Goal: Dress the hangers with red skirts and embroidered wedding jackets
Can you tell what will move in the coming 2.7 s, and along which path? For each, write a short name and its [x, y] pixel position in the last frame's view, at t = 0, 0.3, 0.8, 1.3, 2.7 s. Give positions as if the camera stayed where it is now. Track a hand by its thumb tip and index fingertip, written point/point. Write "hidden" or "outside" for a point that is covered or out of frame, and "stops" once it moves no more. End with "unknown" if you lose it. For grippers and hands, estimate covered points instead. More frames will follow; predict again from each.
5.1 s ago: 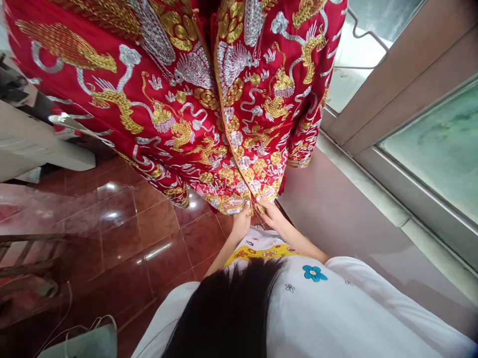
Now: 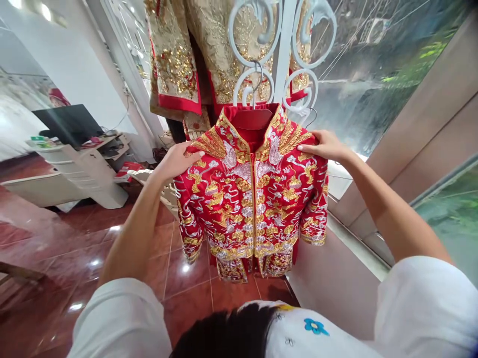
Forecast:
red embroidered wedding jacket set with hanger: [252, 189] [258, 173] [267, 249] [263, 252] [256, 247]
white wire hanger: [312, 127] [312, 127] [312, 127] [312, 127] [337, 144]
left hand: [202, 151]/[201, 153] [206, 125]/[191, 128] [229, 225]/[226, 224] [231, 223]/[229, 224] [225, 221]/[225, 216]

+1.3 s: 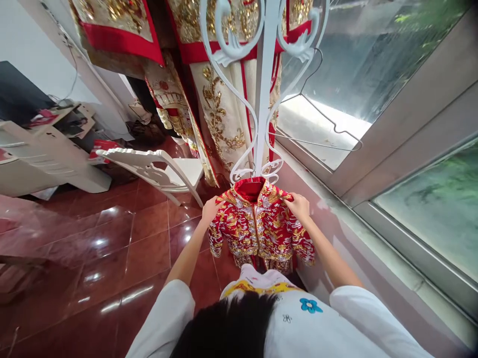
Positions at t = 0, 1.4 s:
white wire hanger: [306, 119] [344, 107]
right hand: [284, 198]/[286, 199] [445, 50]/[435, 48]

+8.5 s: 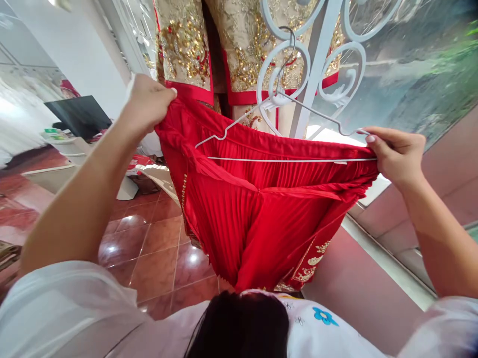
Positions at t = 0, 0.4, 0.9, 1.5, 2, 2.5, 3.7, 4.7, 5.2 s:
red pleated drawstring skirt: [261, 214] [274, 213] [284, 217] [276, 213] [282, 216] [274, 209] [274, 196] [273, 201] [276, 199]
left hand: [175, 92]/[170, 110] [245, 168]/[237, 171] [295, 173]/[297, 172] [294, 170]/[296, 164] [229, 160]/[226, 173] [233, 139]/[223, 158] [247, 214]/[247, 217] [264, 245]/[264, 248] [260, 246]/[260, 250]
right hand: [366, 139]/[359, 134] [355, 138]/[344, 139] [382, 124]/[357, 143] [343, 139]/[330, 130] [328, 123]/[318, 116] [322, 125]/[310, 119] [283, 222]/[279, 228] [266, 243]/[264, 244] [265, 238]/[265, 247]

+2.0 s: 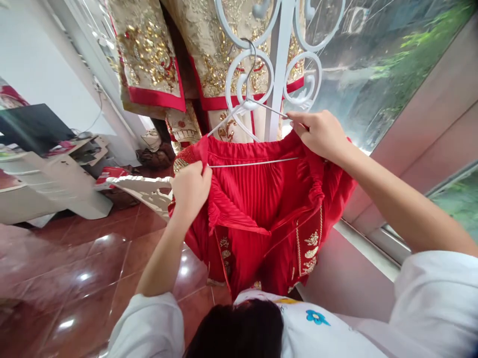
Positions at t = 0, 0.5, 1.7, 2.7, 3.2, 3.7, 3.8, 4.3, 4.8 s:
red pleated drawstring skirt: [261, 214] [254, 209] [255, 196] [256, 200] [259, 198] [258, 197] [258, 197] [257, 195] [259, 198]
left hand: [205, 164]/[202, 177] [205, 143]/[196, 163] [229, 216]/[230, 220] [252, 245]/[252, 247] [248, 246]/[249, 250] [253, 241]/[254, 244] [252, 242]/[251, 242] [248, 222]/[251, 226] [256, 247]/[257, 253]
right hand: [294, 122]/[285, 117] [289, 125]/[279, 120] [265, 220]/[263, 226] [252, 242]/[251, 244] [250, 238]/[251, 246] [245, 212]/[243, 226] [251, 224]/[251, 236] [258, 214]/[257, 218] [255, 223]/[261, 224]

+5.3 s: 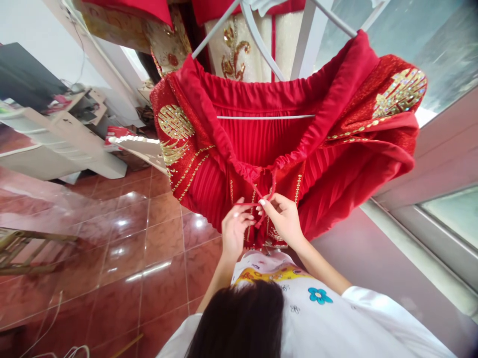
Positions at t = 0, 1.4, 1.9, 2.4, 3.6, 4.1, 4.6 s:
red pleated drawstring skirt: [275, 164] [274, 164] [277, 166] [276, 167] [275, 164] [273, 173] [269, 173]
left hand: [240, 210]/[246, 203] [245, 190]/[249, 184] [258, 198]/[261, 194] [252, 191]/[246, 183] [237, 197]/[233, 194] unknown
right hand: [261, 202]/[261, 208] [257, 207]/[260, 217] [258, 210]/[259, 218] [256, 212]/[257, 222] [262, 205]/[261, 211] [316, 171]/[303, 177] [313, 157]/[314, 160]

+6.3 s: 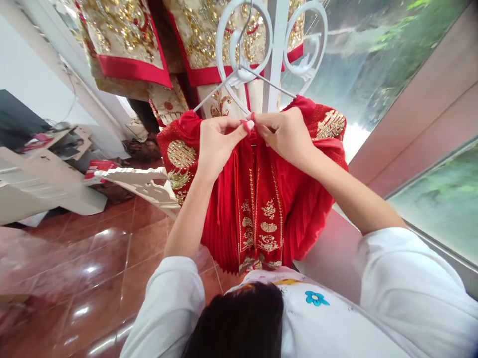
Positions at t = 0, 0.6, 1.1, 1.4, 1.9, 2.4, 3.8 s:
red pleated drawstring skirt: [255, 189] [257, 188] [258, 187] [260, 184] [258, 179] [255, 181] [247, 178]
left hand: [255, 121]/[246, 130] [243, 141]/[242, 144] [239, 129]/[227, 134] [244, 136]/[231, 136] [237, 145]/[235, 135] [247, 148]/[250, 139] [199, 169]/[159, 157]
right hand: [254, 127]/[252, 139] [262, 129]/[261, 135] [269, 121]/[274, 123] [280, 141]/[274, 136] [337, 137]/[350, 102] [323, 194]/[317, 200] [328, 172]/[337, 163]

